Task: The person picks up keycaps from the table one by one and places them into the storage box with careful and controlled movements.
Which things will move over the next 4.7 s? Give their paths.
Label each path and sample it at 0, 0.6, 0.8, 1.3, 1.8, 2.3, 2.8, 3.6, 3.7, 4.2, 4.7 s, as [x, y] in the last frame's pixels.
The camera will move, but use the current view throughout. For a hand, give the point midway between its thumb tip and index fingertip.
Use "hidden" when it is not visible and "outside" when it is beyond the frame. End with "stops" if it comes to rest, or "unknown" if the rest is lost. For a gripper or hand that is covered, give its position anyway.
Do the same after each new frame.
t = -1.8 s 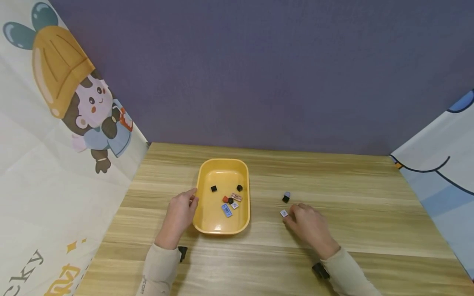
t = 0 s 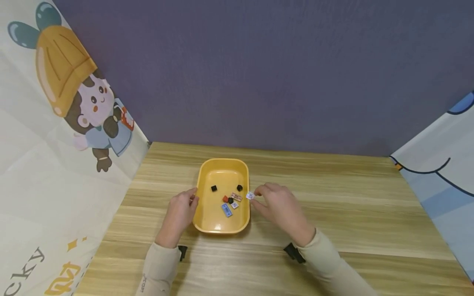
white keycap: [250, 196] [236, 223] stops
black keycap: [285, 199] [285, 199] [285, 199] [285, 199] [285, 199] [285, 199] [285, 197] [273, 191] [269, 190] [245, 193] [236, 213]
right hand: [255, 201] [246, 198] [253, 196] [284, 187] [293, 200] [292, 205] [291, 203] [278, 195] [273, 194] [249, 197] [252, 194]

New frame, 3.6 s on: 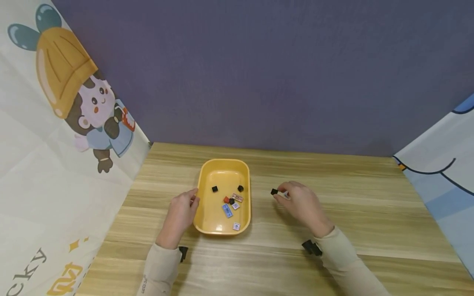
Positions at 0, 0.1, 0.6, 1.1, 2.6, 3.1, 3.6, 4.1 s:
black keycap: [274, 192] [270, 191] [246, 194] [236, 215] stops
small light blue keycap: [287, 195] hidden hidden hidden [287, 194] [280, 188] [251, 192] [241, 195]
right hand: [279, 196] [274, 195] [250, 198] [253, 195] [291, 197] [282, 192] [254, 195] [243, 199]

